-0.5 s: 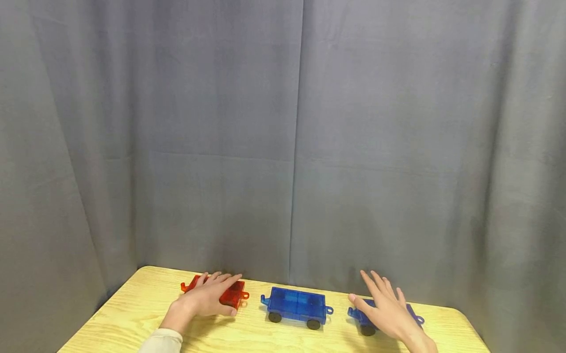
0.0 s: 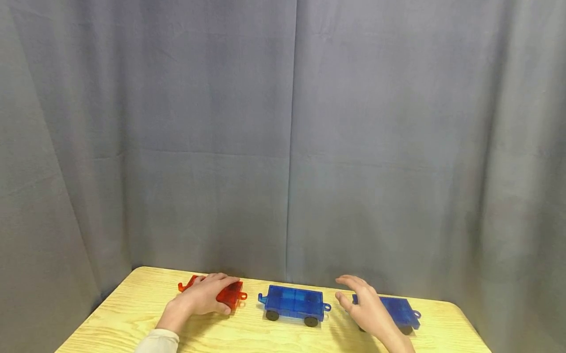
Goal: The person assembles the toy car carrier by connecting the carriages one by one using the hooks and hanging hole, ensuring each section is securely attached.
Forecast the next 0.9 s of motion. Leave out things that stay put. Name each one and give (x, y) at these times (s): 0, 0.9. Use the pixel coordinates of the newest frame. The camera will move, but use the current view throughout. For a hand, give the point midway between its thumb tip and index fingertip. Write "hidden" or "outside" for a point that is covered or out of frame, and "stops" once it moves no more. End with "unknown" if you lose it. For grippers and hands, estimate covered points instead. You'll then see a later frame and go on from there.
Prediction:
right hand: (332, 280) (317, 289)

